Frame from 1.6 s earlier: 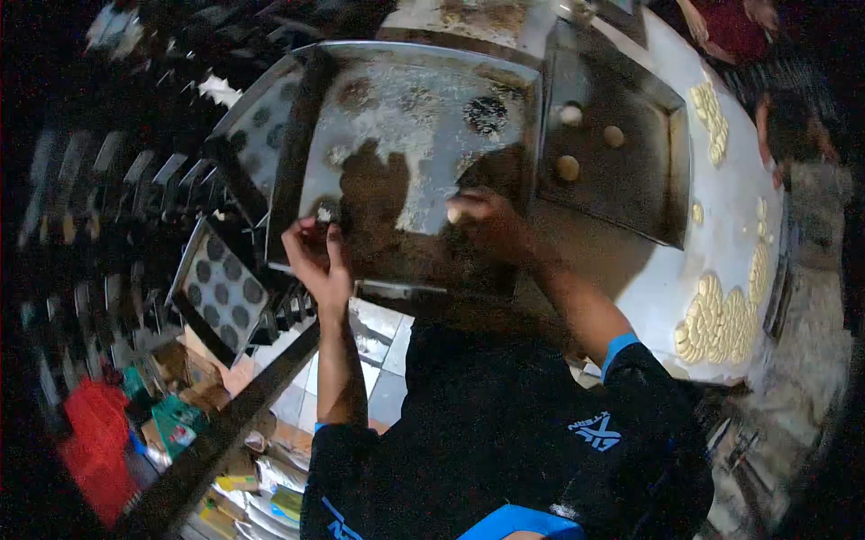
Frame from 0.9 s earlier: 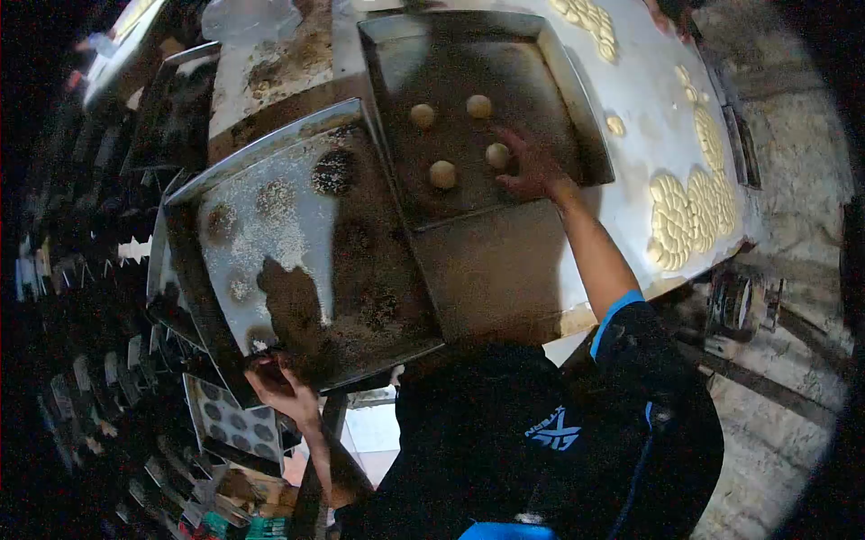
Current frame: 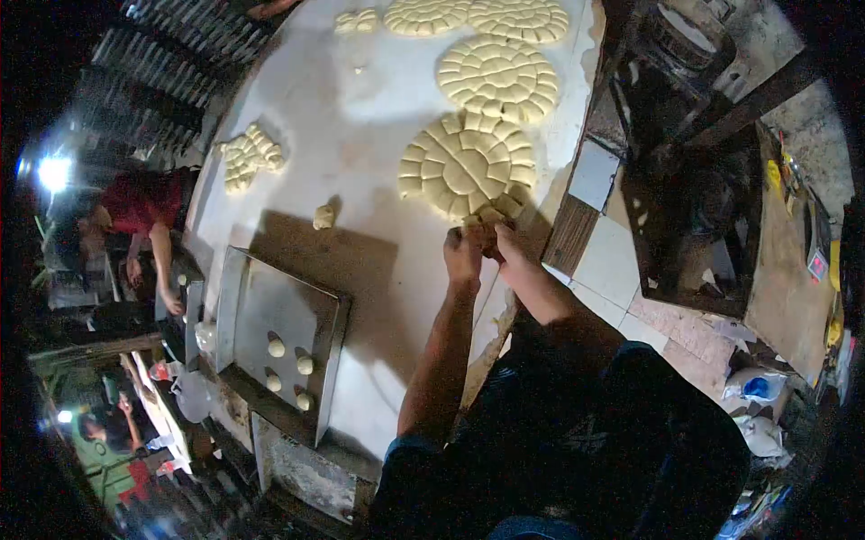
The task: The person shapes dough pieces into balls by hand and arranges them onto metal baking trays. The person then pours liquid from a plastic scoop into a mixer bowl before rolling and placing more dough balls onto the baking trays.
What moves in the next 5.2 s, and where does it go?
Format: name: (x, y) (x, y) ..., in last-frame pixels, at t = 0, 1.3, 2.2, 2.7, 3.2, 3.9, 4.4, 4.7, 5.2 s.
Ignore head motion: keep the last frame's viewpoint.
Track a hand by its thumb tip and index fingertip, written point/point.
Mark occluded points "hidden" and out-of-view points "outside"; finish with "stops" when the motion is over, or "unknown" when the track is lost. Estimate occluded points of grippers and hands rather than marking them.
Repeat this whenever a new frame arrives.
round dough ball: (492, 220) (450, 324) hidden hidden (446, 284) hidden hidden hidden hidden
round dough ball: (470, 224) (441, 427) hidden hidden (417, 394) (360, 432) stops
left hand: (471, 226)/(475, 220) (412, 416)/(401, 405) (403, 397)/(400, 395) (365, 421)/(360, 410) (410, 392)/(407, 384) (354, 495)/(335, 493) (341, 504)/(334, 505) (341, 506)/(334, 507) (388, 400)/(369, 389)
right hand: (492, 214)/(493, 213) (448, 335)/(451, 322) (445, 300)/(437, 294) (413, 265)/(408, 255) (422, 286)/(434, 284) (415, 361)/(399, 345) (375, 348)/(371, 338) (384, 383)/(384, 374) (414, 365)/(390, 346)

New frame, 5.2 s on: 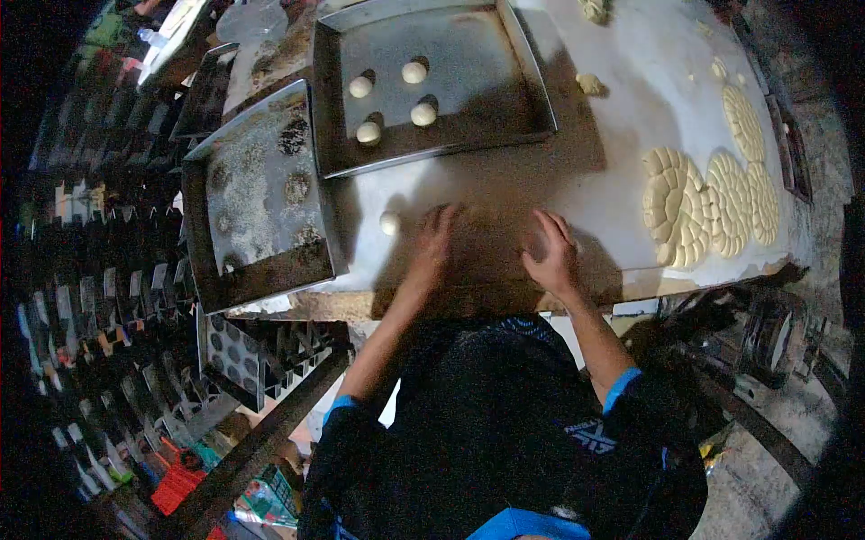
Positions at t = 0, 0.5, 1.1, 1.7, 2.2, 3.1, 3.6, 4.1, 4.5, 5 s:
round dough ball: hidden (352, 221) (306, 175) (480, 59) stops
round dough ball: (391, 223) (391, 223) (391, 223) (391, 223) (414, 243) hidden hidden (300, 224) (288, 192) (499, 98)
left hand: (452, 232)/(453, 204) (336, 239)/(319, 214) (229, 271)/(224, 272) (238, 267)/(232, 274) (246, 268)/(227, 266) (247, 269)/(240, 272) (480, 219)/(465, 197) (272, 254)/(257, 240) (223, 278)/(215, 279) (241, 275)/(226, 274)
right hand: (521, 242)/(534, 208) (344, 238)/(326, 203) (292, 180)/(287, 160) (471, 60)/(474, 40) (412, 243)/(410, 226) (448, 233)/(447, 223) (515, 245)/(521, 210) (298, 234)/(287, 207) (292, 193)/(274, 180) (475, 103)/(483, 84)

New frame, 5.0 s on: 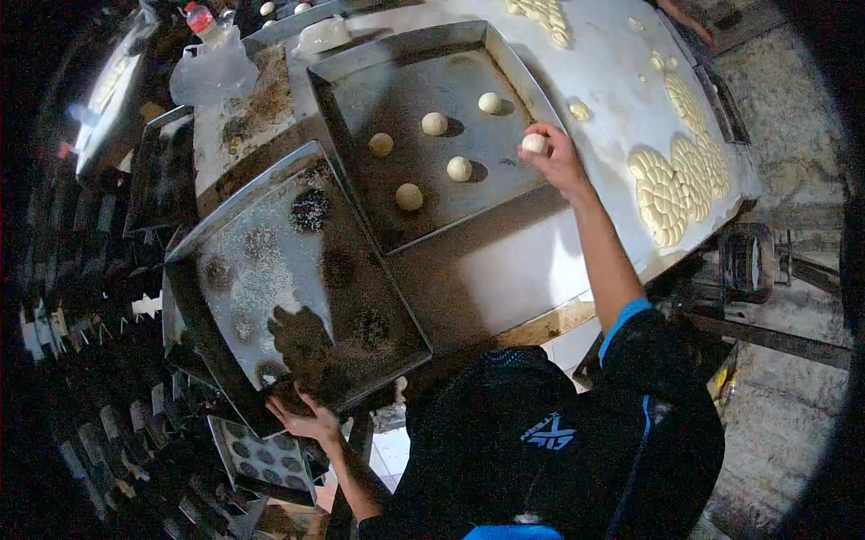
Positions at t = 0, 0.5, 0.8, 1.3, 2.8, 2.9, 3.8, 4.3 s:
round dough ball: (534, 144) (517, 151) stops
round dough ball: hidden hidden hidden hidden hidden hidden (610, 212) (603, 238)
left hand: (296, 385)/(272, 389) (342, 314)/(321, 316) (637, 233)/(642, 209) (634, 161)/(625, 161) (538, 272)/(519, 254) (497, 299)/(492, 286) (494, 284)/(494, 271) (489, 301)/(486, 276)
right hand: (517, 152)/(520, 133) (575, 203)/(580, 188) (629, 245)/(635, 242) (641, 247)/(648, 245) (588, 248)/(592, 241) (595, 265)/(598, 259) (599, 210)/(601, 200) (592, 227)/(592, 224)

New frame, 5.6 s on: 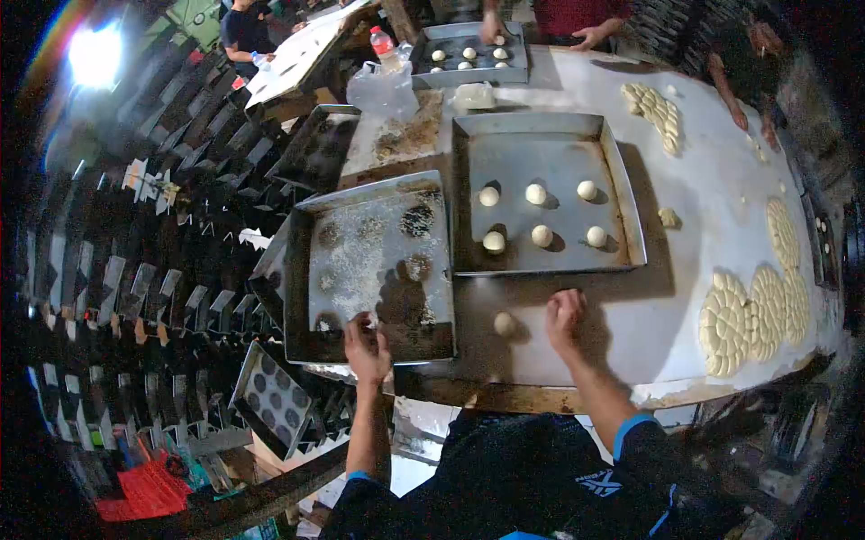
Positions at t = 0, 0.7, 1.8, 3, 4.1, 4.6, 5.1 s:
round dough ball: hidden (575, 334) (405, 217) (490, 154) stops
round dough ball: (504, 324) (504, 324) (504, 324) (516, 349) (558, 330) (521, 316) (373, 249)
left hand: (379, 324)/(366, 312) (569, 343)/(575, 315) (324, 333)/(315, 331) (352, 307)/(341, 310) (514, 357)/(507, 339) (520, 316)/(520, 301) (319, 329)/(306, 322)
right hand: (559, 304)/(562, 304) (601, 350)/(609, 319) (405, 216)/(400, 202) (516, 343)/(521, 336) (554, 342)/(556, 316) (529, 331)/(535, 300) (381, 253)/(370, 239)

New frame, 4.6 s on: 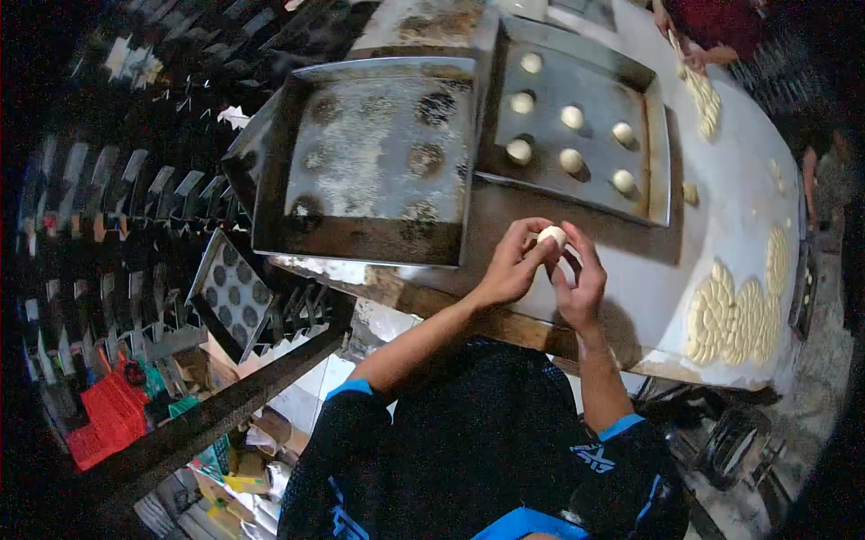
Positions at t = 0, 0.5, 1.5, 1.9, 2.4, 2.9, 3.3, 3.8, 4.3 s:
round dough ball: (551, 239) (379, 129) (580, 75) (570, 64) hidden hidden hidden hidden hidden
left hand: (546, 239)/(547, 222) (299, 215)/(284, 205) (315, 243)/(294, 236) (316, 225)/(298, 217) (402, 407)/(388, 400) (460, 528)/(453, 529) outside outside outside
right hand: (552, 259)/(567, 226) (387, 136)/(376, 119) (585, 87)/(582, 61) (582, 118)/(585, 89) outside outside outside outside outside

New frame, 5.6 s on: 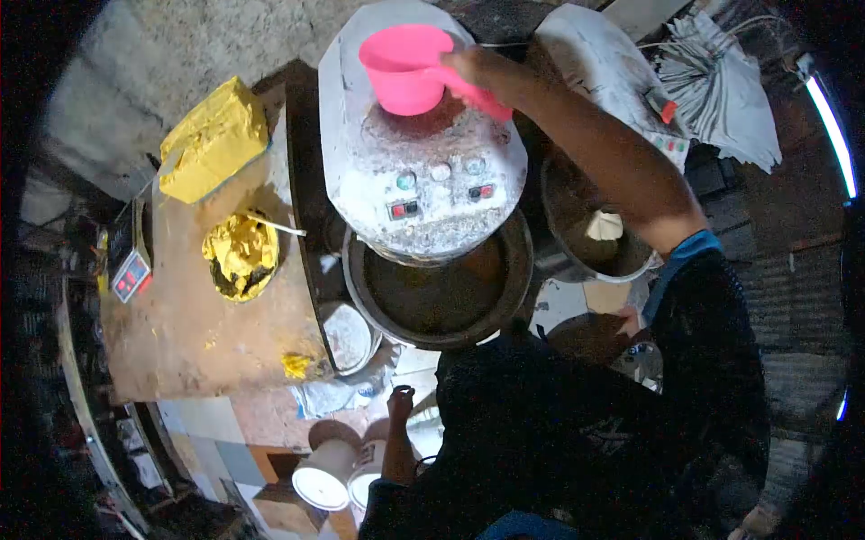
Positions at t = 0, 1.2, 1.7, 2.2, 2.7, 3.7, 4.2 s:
pink plastic scoop: (408, 69) (612, 261) (609, 260) (596, 270) (593, 269) (595, 268) (600, 264)
left hand: (411, 389)/(411, 390) (511, 389)/(498, 387) (529, 385)/(523, 378) (527, 392)/(520, 386) stops
right hand: (433, 50)/(436, 78) (646, 262)/(638, 269) (639, 260)/(637, 268) (628, 277)/(622, 272) (626, 271)/(619, 266) (628, 266)/(619, 262) (632, 259)/(624, 259)

